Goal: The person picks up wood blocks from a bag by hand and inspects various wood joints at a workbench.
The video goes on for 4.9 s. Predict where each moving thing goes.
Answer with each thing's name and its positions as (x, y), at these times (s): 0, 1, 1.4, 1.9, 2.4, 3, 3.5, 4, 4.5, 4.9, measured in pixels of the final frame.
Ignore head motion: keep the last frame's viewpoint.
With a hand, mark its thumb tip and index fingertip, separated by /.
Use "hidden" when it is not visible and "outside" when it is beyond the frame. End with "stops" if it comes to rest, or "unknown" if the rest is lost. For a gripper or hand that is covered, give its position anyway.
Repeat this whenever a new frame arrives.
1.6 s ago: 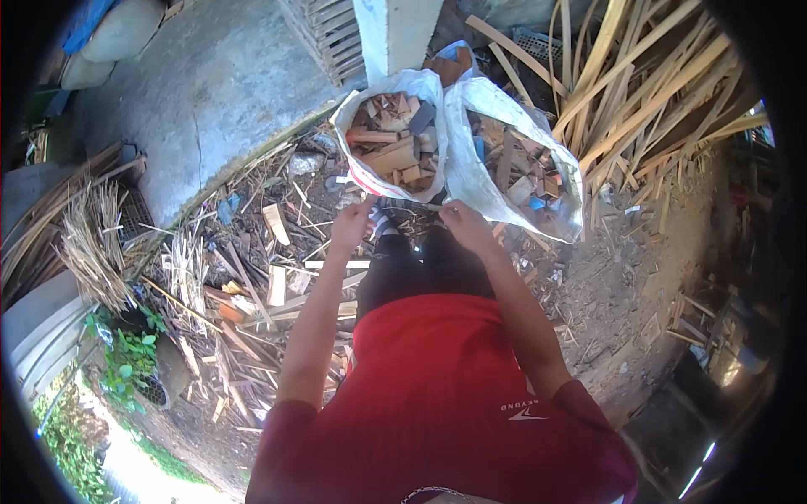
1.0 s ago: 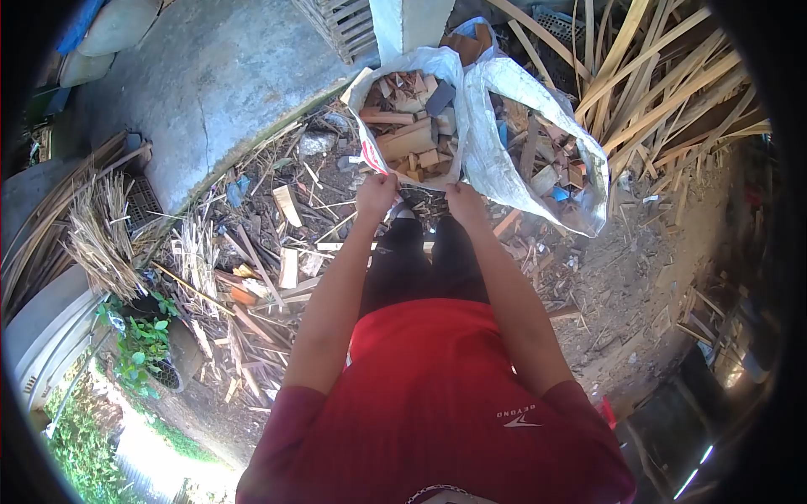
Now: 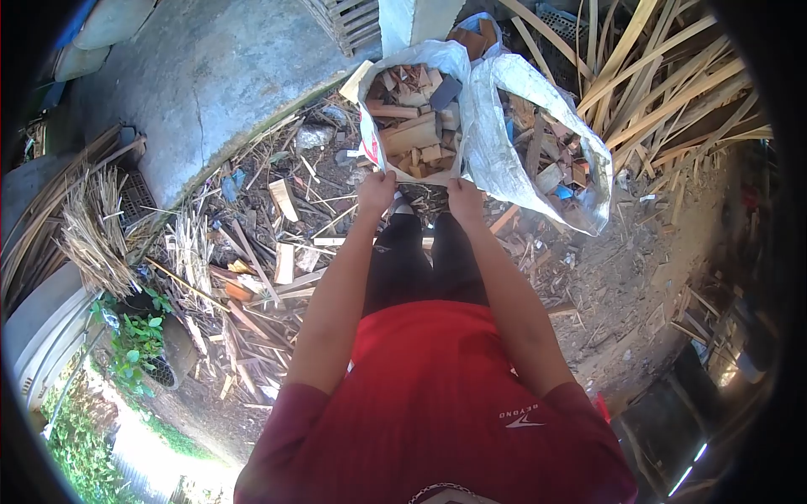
white sack with red print: (411, 113) (410, 112) (405, 151) (406, 146) (408, 143) (407, 147) (408, 135) (408, 113) (404, 106) (404, 106)
left hand: (390, 172)/(391, 187) (386, 161)/(381, 176) (371, 218)/(369, 228) (369, 215)/(367, 224) (370, 206)/(366, 217) (369, 213)/(369, 225) (368, 202)/(370, 215) (374, 176)/(376, 190) (414, 191)/(425, 202) (407, 197)/(414, 200)
right hand: (451, 178)/(452, 188) (463, 152)/(471, 161) (453, 202)/(458, 206) (456, 200)/(461, 207) (458, 191)/(462, 197) (458, 197)/(462, 203) (460, 182)/(463, 190) (463, 151)/(475, 161) (421, 146)/(431, 112) (423, 153)/(431, 116)

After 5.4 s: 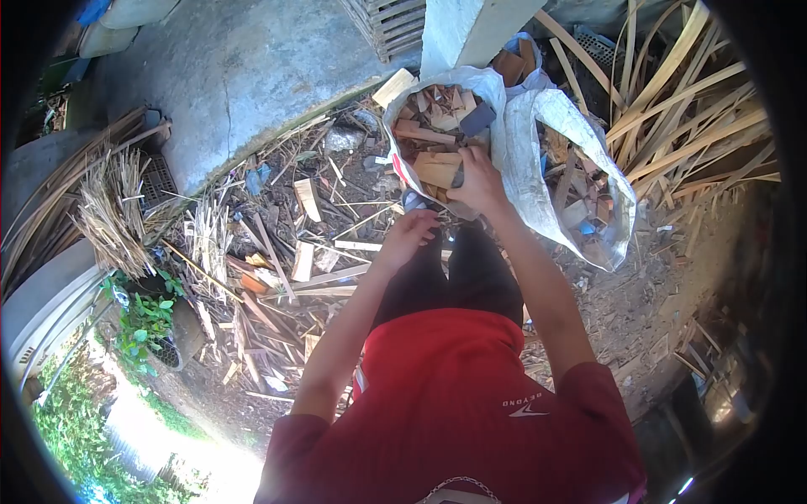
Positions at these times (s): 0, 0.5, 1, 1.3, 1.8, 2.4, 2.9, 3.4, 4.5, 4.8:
wide rough wood plank: (440, 170) (475, 168) (454, 179) (453, 174) (471, 180) (460, 197) (457, 194) (444, 196) (432, 219) (430, 223)
left hand: (427, 219)/(435, 216) (487, 203)/(482, 200) (461, 224)/(446, 204) (457, 228)/(449, 200) (479, 227)/(479, 209) (449, 218)/(471, 222) (443, 197)/(469, 201) (422, 198)/(452, 207) (417, 242)/(432, 254) (415, 246)/(430, 253)
right hand: (452, 191)/(463, 154) (482, 227)/(526, 186) (464, 232)/(490, 204) (473, 229)/(486, 206) (478, 235)/(498, 215) (466, 261)/(478, 231) (500, 191)/(521, 165) (449, 211)/(459, 182) (468, 143)/(468, 132) (451, 125)/(461, 106)

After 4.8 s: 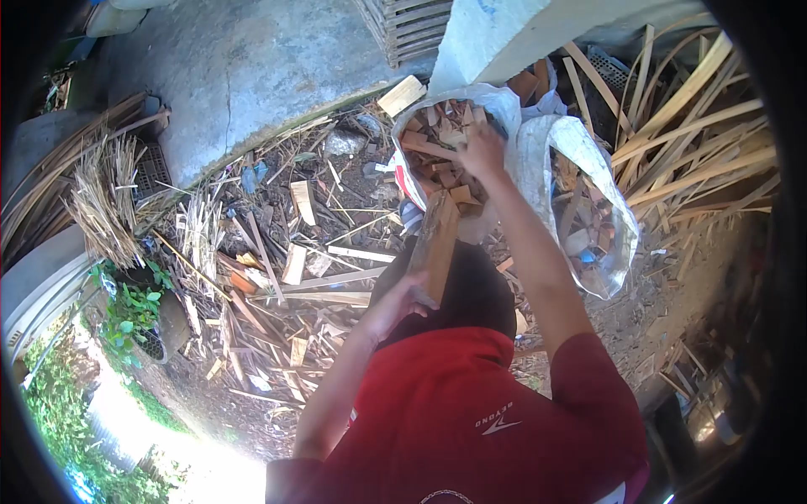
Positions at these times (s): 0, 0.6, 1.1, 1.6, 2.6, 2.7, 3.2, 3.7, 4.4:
dark grey block: (496, 127) (449, 159) hidden hidden hidden hidden hidden hidden hidden
pale flat wood block: (454, 134) (461, 138) (477, 159) (469, 172) (460, 124) stops
left hand: (419, 273)/(432, 278) (413, 263)/(431, 275) (420, 256)/(437, 269) (431, 263)/(447, 273) (434, 263)/(450, 272) (434, 262)/(450, 273) (429, 260)/(449, 270) (433, 263)/(448, 274) (437, 252)/(451, 263)
right hand: (461, 143)/(473, 123) (464, 130)/(476, 137) (490, 184)/(498, 181) (470, 216)/(472, 203) (468, 149)/(479, 139) (469, 142)/(483, 132) (465, 142)/(479, 125) (465, 154)/(471, 144) (489, 158)/(486, 163)

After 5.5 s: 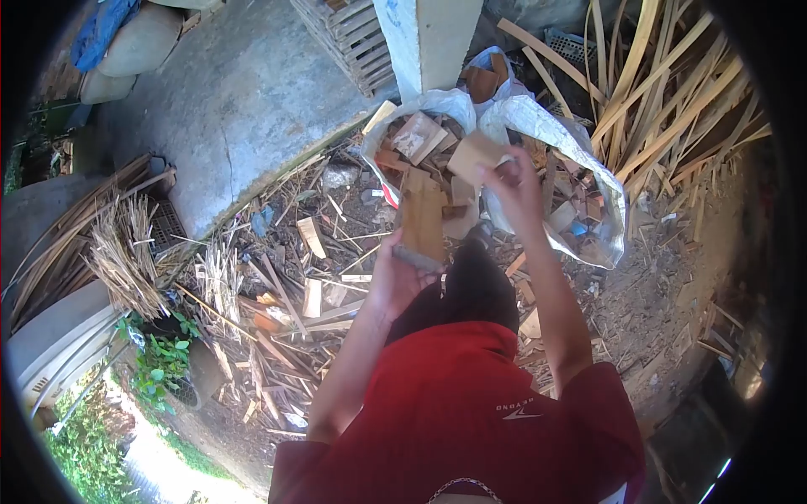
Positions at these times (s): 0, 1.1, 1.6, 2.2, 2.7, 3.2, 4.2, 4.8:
white sack with red print: (420, 151) (424, 155) (420, 161) (426, 165) (425, 168) (429, 162) stops
wide rough wood plank: (421, 220) (422, 202) (396, 147) stops
small square wood block: (475, 159) (462, 189) (462, 189) (462, 189) (462, 189) (462, 189) (462, 189) hidden
left hand: (396, 228)/(433, 234) (406, 200)/(441, 216) (401, 228)/(416, 237) (474, 330)/(478, 294) (507, 392)/(541, 349) (441, 277)/(443, 252) (435, 245)/(439, 238) (514, 284)/(510, 279)
right hand: (480, 170)/(496, 151) (461, 221)/(462, 221) (452, 229)/(449, 219) (435, 235)/(435, 223) (430, 246)/(431, 224) (426, 247)/(423, 226) (503, 300)/(508, 286) (560, 307)/(557, 292)

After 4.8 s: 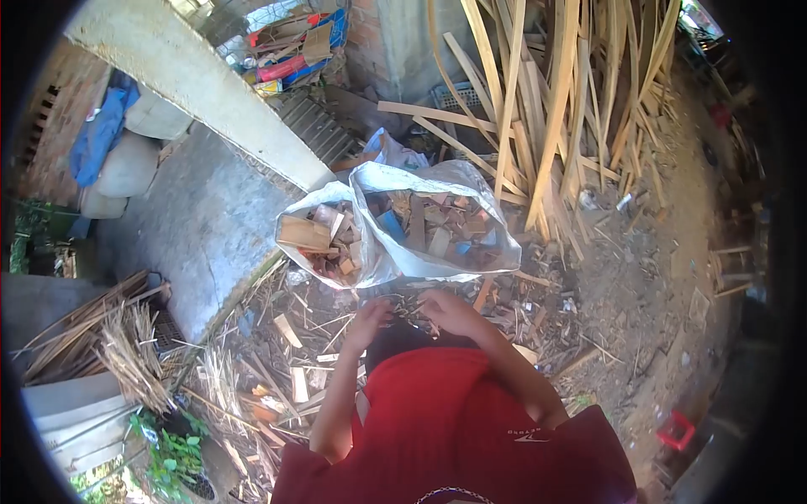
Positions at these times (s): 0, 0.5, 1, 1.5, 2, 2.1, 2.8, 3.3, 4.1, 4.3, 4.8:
small bluish-white bag: (388, 154) (388, 154) (388, 154) (391, 164) (386, 160) (385, 159) (383, 165) (381, 162) (382, 169) (391, 170) (390, 170)
long yellow wood bar: hidden hidden hidden hidden (367, 155) (367, 154) (385, 107) (394, 110) (360, 168) stops
left hand: (383, 304)/(388, 303) (423, 292)/(428, 288) (380, 193)/(381, 192) (363, 150)/(361, 154) (368, 165)/(359, 160) (367, 163)/(359, 158) (373, 161)/(371, 166) (373, 150)/(377, 161) (357, 152)/(361, 159) (360, 154)/(364, 162) (362, 157)/(367, 164)
right hand: (422, 310)/(421, 299) (466, 272)/(460, 264) (415, 184)/(411, 182) (354, 147)/(354, 142) (344, 164)/(340, 160) (345, 167)/(340, 160) (383, 108)/(386, 96) (404, 101)/(408, 94) (386, 152)/(392, 150) (408, 160)/(417, 155) (399, 167)/(407, 153)

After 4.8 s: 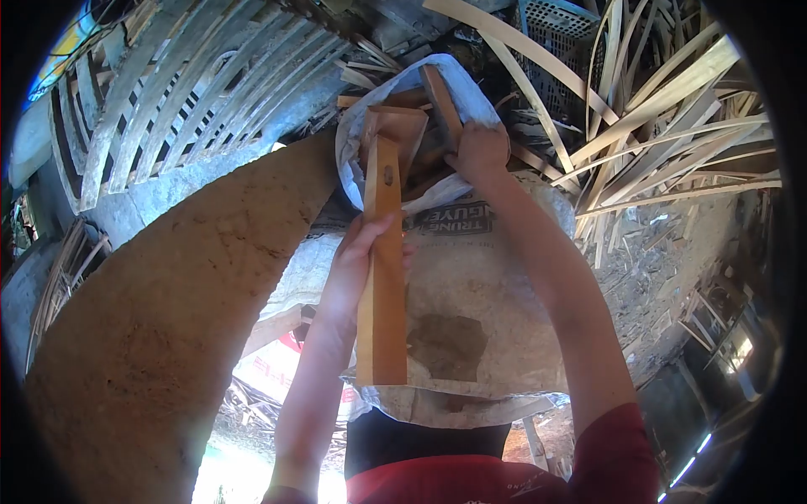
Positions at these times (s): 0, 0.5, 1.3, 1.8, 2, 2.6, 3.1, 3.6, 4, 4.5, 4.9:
long yellow wood bar: (382, 261) (364, 265) (374, 270) (374, 267) (370, 267) (365, 272) (358, 286) (362, 294) (367, 298) (370, 304) (369, 304)
short yellow wood block: hidden (400, 105) (400, 105) (389, 107) (386, 109) (377, 124) (417, 171) (463, 144) (480, 142) (451, 99) (427, 161)
reddish-brown wood board: (397, 130) (398, 151) (418, 197) (408, 156) (408, 156) (408, 156) (408, 156) (408, 156) (408, 156) hidden hidden
left hand: (385, 218)/(393, 212) (352, 215)/(362, 209) (366, 219)/(381, 217) (367, 217)/(379, 226) (365, 223)/(376, 228) (356, 232)/(368, 223) (353, 249)/(361, 230) (356, 253)/(364, 239) (364, 255)/(371, 240) (368, 262)/(375, 247) (366, 266)/(371, 248)
right hand: (448, 163)/(470, 130) (416, 156)/(411, 126) (423, 183)/(434, 168) (403, 122)/(394, 98) (397, 115)/(396, 88) (399, 128)/(390, 107) (410, 167)/(429, 155) (478, 116)/(453, 144) (493, 116)/(456, 143) (449, 95)/(447, 98) (431, 177)/(448, 150)

